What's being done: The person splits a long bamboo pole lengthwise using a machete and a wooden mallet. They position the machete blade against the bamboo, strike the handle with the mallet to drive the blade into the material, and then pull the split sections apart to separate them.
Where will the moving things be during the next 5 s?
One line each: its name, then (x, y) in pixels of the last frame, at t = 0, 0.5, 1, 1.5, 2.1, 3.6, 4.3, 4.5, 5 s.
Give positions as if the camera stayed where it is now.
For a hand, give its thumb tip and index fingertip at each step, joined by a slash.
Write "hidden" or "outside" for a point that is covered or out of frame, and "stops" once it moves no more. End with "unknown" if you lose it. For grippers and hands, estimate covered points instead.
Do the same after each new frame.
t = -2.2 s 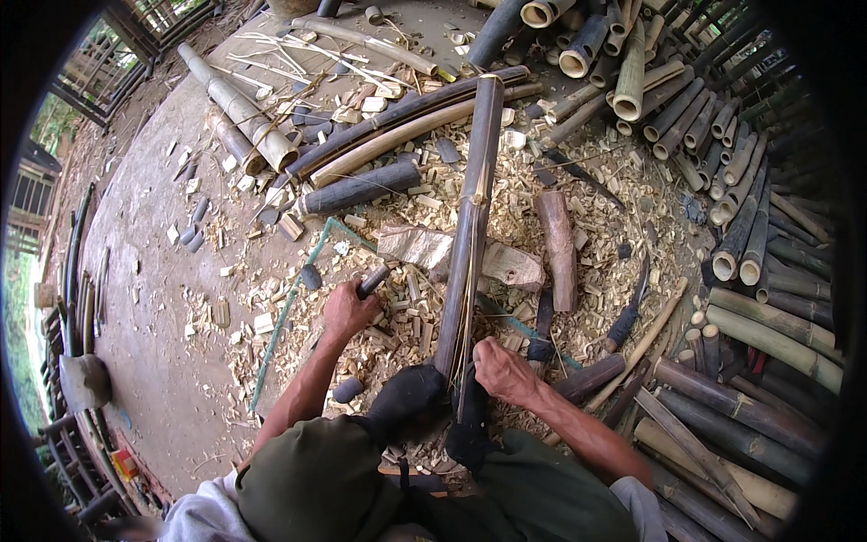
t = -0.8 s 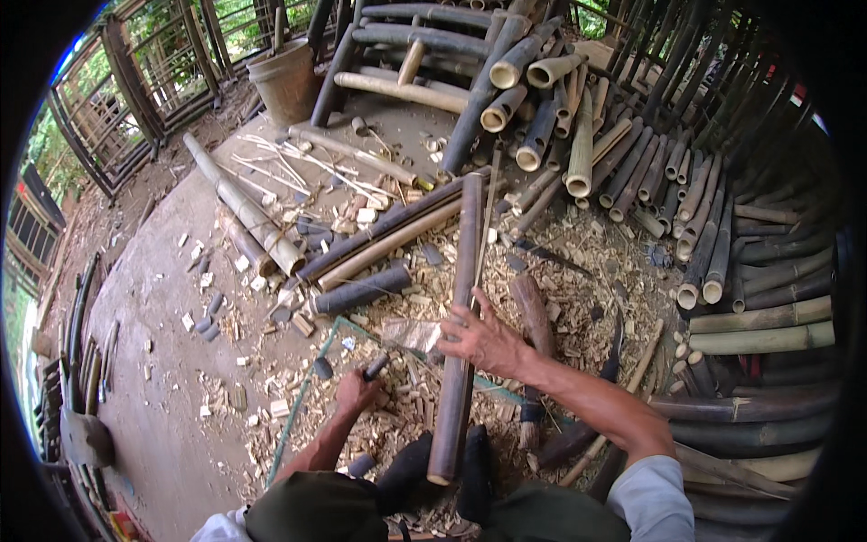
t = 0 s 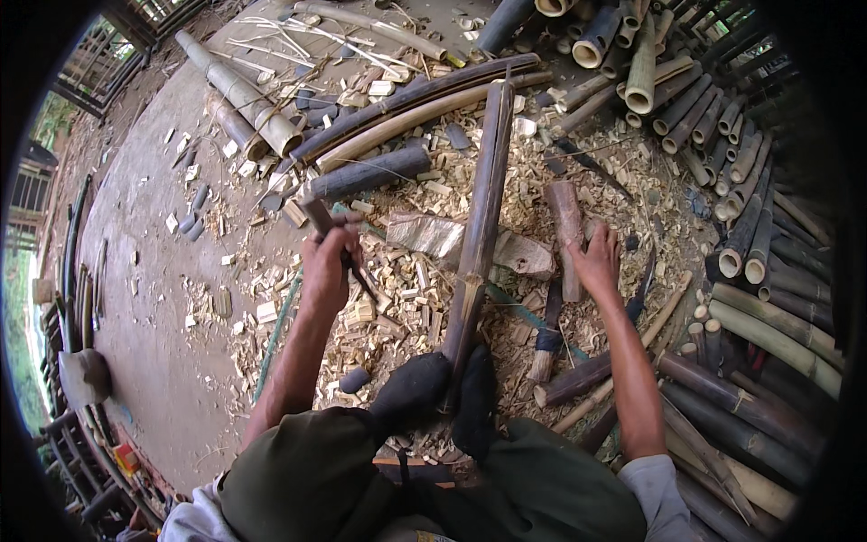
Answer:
wooden-handled chisel: (339, 248) (399, 237) (452, 220) (505, 231) (444, 220) (487, 275) (465, 315) (400, 299) (429, 305)
wooden club mallet: (568, 237) (601, 224) (656, 137) (588, 91) (602, 171) (517, 218) (603, 204) (607, 222) (592, 239)
left hand: (351, 228)/(362, 224) (381, 195)/(404, 200) (479, 198)/(480, 214) (538, 219)/(531, 239) (456, 192)/(447, 213) (527, 273)/(515, 280) (486, 303)/(476, 318) (392, 250)/(401, 275) (453, 276)/(448, 298)
right hand: (571, 243)/(595, 222) (605, 230)/(594, 228) (624, 209)/(654, 111) (603, 214)/(624, 52) (616, 242)/(634, 135) (572, 272)/(575, 170) (607, 280)/(638, 164) (605, 292)/(639, 187) (595, 313)/(626, 193)

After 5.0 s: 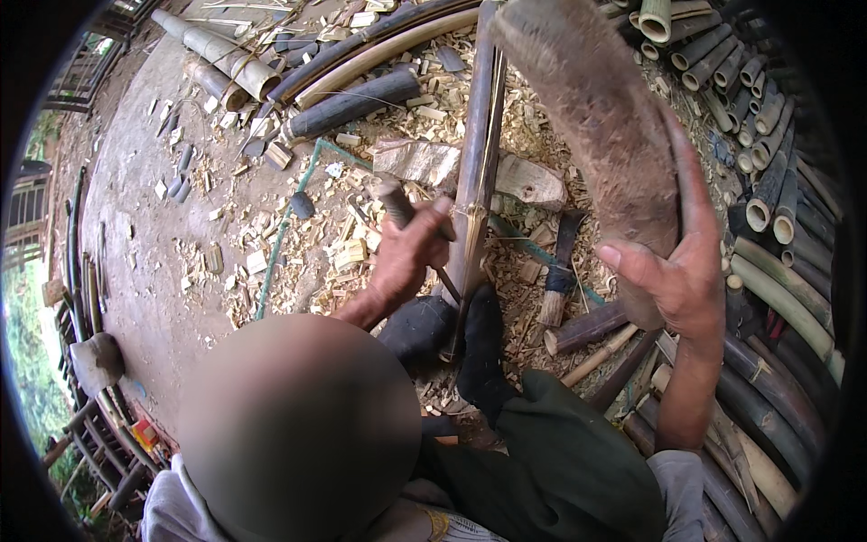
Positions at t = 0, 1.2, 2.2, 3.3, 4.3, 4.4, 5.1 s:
wooden-handled chisel: (419, 240) (415, 237) (528, 225) (559, 308) (523, 274) (516, 272) (522, 255)
wooden club mallet: (612, 142) (619, 134) (640, 176) (713, 167) (724, 204) (710, 199) (619, 227)
left hand: (444, 205)/(441, 231) (427, 196)/(417, 218) (569, 231)/(567, 238) (584, 333)/(575, 332) (558, 292)/(531, 296) (558, 291)/(531, 296) (553, 261)/(527, 268)
right hand: (618, 249)/(650, 102) (631, 241)/(651, 98) (635, 260)/(666, 148) (697, 239)/(731, 159) (671, 278)/(702, 180) (649, 290)/(677, 186) (621, 277)/(642, 195)

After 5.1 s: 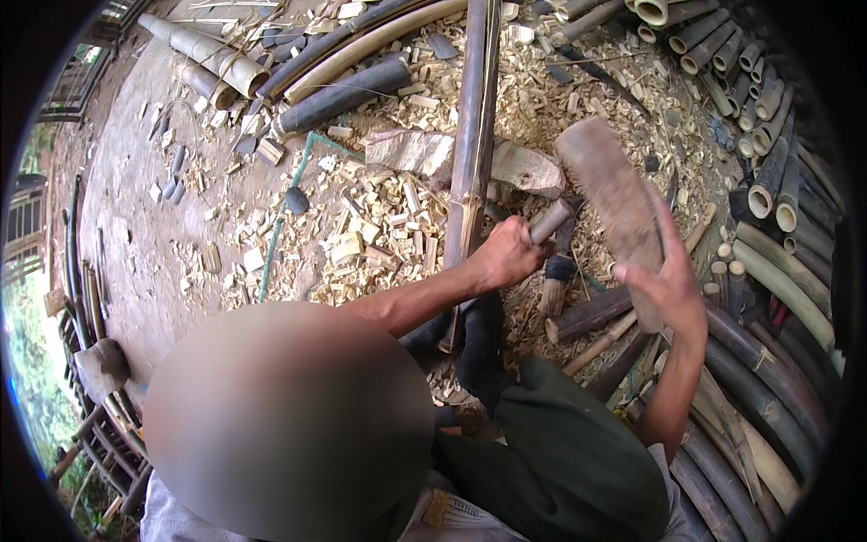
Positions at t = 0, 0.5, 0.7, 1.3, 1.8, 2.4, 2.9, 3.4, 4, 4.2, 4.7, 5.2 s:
wooden-handled chisel: (522, 244) (518, 231) (524, 237) (486, 214) (385, 250) hidden hidden hidden (405, 241) (415, 267) (390, 270) (396, 266)
wooden club mallet: (619, 217) (605, 192) (598, 194) (598, 194) (598, 194) (598, 194) (598, 194) (598, 194) (598, 194) (598, 194) (602, 187) (595, 173)
left hand: (553, 249)/(527, 256) (534, 237)/(517, 226) (539, 249)/(532, 245) (514, 248)/(522, 249) (372, 199)/(391, 217) (487, 256)/(485, 250) (475, 264)/(479, 244) (454, 249)/(460, 242) (411, 201)/(403, 229) (425, 227)/(425, 251) (387, 225)/(400, 249) (393, 224)/(405, 247)
right hand: (622, 267)/(643, 183) (606, 227)/(619, 205) (527, 307)/(537, 309) (646, 257)/(627, 255) (597, 250)/(577, 235) (324, 210)/(362, 194) (347, 245)/(370, 231) (362, 209)/(381, 212) (453, 270)/(482, 273) (484, 237)/(510, 252) (592, 188)/(617, 167) (601, 197)/(604, 137)

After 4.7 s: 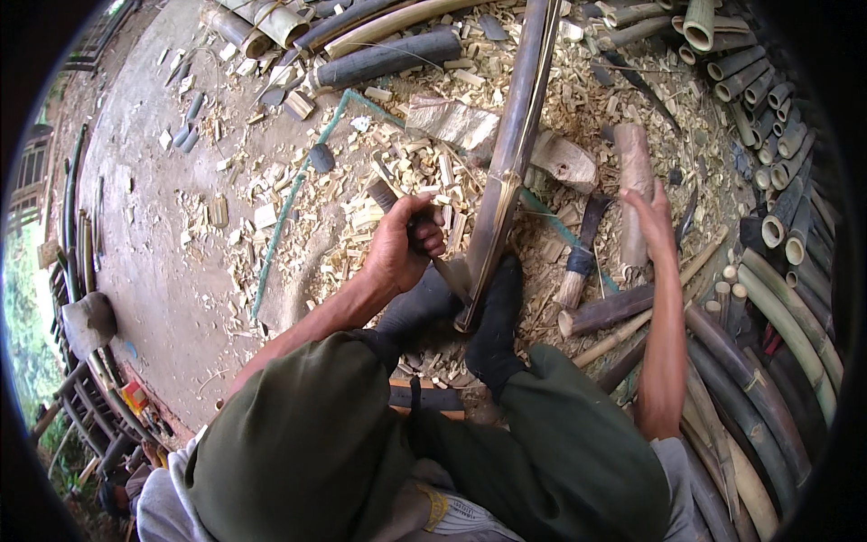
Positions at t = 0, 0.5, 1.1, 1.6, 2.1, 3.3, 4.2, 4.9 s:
long dark split bamboo pole: (512, 149) (512, 149) (512, 149) (512, 149) (512, 149) (512, 149) (512, 149) (551, 117)
wooden-handled chisel: (420, 240) (428, 238) (431, 236) (439, 233) (494, 249) (435, 227) (385, 176) (380, 177)
wooden club mallet: (634, 192) (650, 177) (644, 175) (638, 176) (570, 119) (631, 188) stops
short bamboo sliver: hidden hidden hidden hidden hidden hidden (479, 275) (581, 236)
left hand: (423, 193)/(433, 220) (430, 192)/(439, 218) (435, 192)/(441, 212) (441, 183)/(452, 212) (522, 238)/(516, 259) (437, 181)/(438, 212) (392, 195)/(372, 169) (540, 204)/(549, 196)
right hand: (625, 191)/(649, 176) (656, 199)/(655, 145) (653, 226)/(657, 143) (638, 240)/(663, 135) (579, 230)/(580, 87) (556, 242)/(572, 238) (457, 312)/(473, 321) (611, 218)/(579, 264)

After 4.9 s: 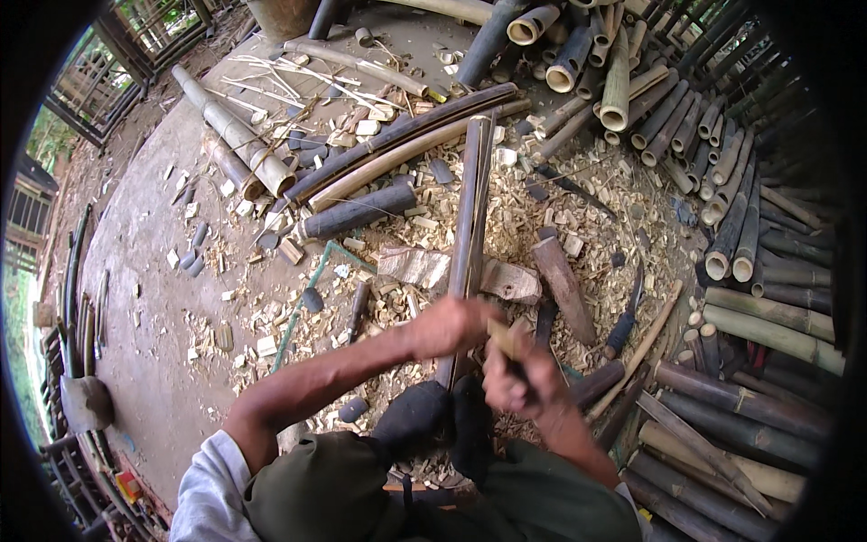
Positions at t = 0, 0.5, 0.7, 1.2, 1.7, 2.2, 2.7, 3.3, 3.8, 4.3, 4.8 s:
machete with black wrapped handle: (631, 309) (631, 309) (631, 309) (631, 309) (631, 309) (631, 309) (631, 309) (631, 309) (637, 299) (510, 343) (507, 336)
thin bamboo sliver: hidden hidden hidden (454, 208) (563, 239) hidden hidden hidden hidden hidden hidden
long pale bamboo strip: hidden hidden hidden hidden hidden hidden hidden hidden hidden (468, 241) (458, 338)
left hand: (483, 324)/(490, 316) (452, 400)/(460, 390) (446, 400)/(459, 392) (457, 259)/(448, 234) (504, 303)/(501, 292) (427, 379)/(443, 340) (467, 210)/(472, 238) (457, 355)/(472, 347) (438, 369)/(459, 355) (487, 210)/(483, 227) (447, 386)/(466, 371)
right hand: (530, 325)/(508, 366) (588, 286)/(566, 299) (522, 270)/(509, 270) (462, 217)/(455, 232) (525, 268)/(506, 283) (634, 296)/(617, 279) (564, 297)/(586, 280) (576, 302)/(604, 282) (618, 324)/(629, 328) (546, 382)/(551, 356) (530, 373)/(539, 345)

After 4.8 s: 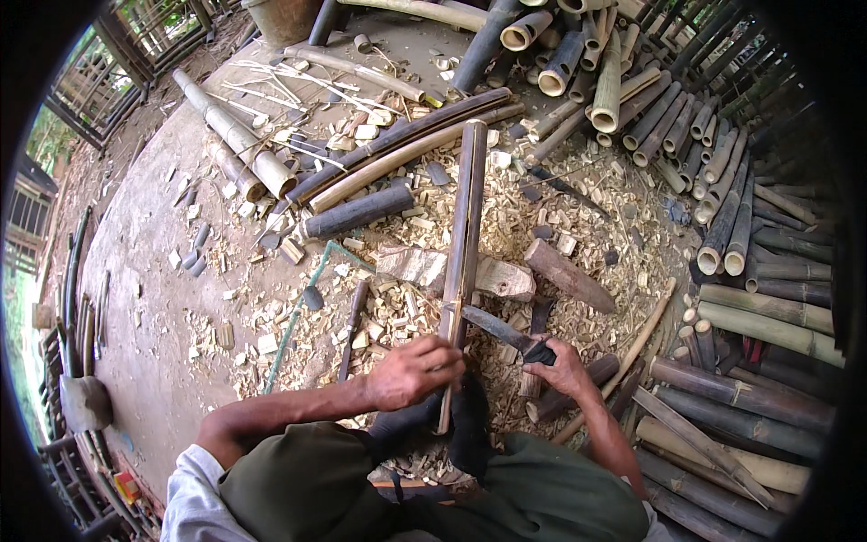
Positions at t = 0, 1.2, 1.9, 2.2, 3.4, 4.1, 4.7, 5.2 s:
wooden-handled chisel: (352, 325) (352, 325) (352, 325) (339, 328) (506, 275) (482, 288) (532, 344) (582, 307)
wooden club mallet: (569, 275) (569, 275) (569, 275) (569, 275) (634, 271) (533, 264) (603, 269) (604, 276)
machete with black wrapped handle: (501, 331) (500, 319) (638, 268) (613, 261) hidden (625, 272) stops
long pale bamboo strip: (454, 332) (237, 194) (310, 154) stops
left hand: (444, 380)/(462, 365) (168, 197)/(198, 184) (359, 229)/(345, 223) (357, 308)/(345, 296) (543, 290)/(528, 290) (516, 296)/(511, 300) (526, 398)/(549, 377) (462, 320)/(445, 292)
right hand: (525, 368)/(533, 341) (509, 365)/(521, 348) (634, 301)/(642, 295) (618, 289)/(640, 276) (617, 316)/(623, 272) (549, 316)/(560, 247) (595, 279)/(614, 264) (571, 330)/(584, 313)

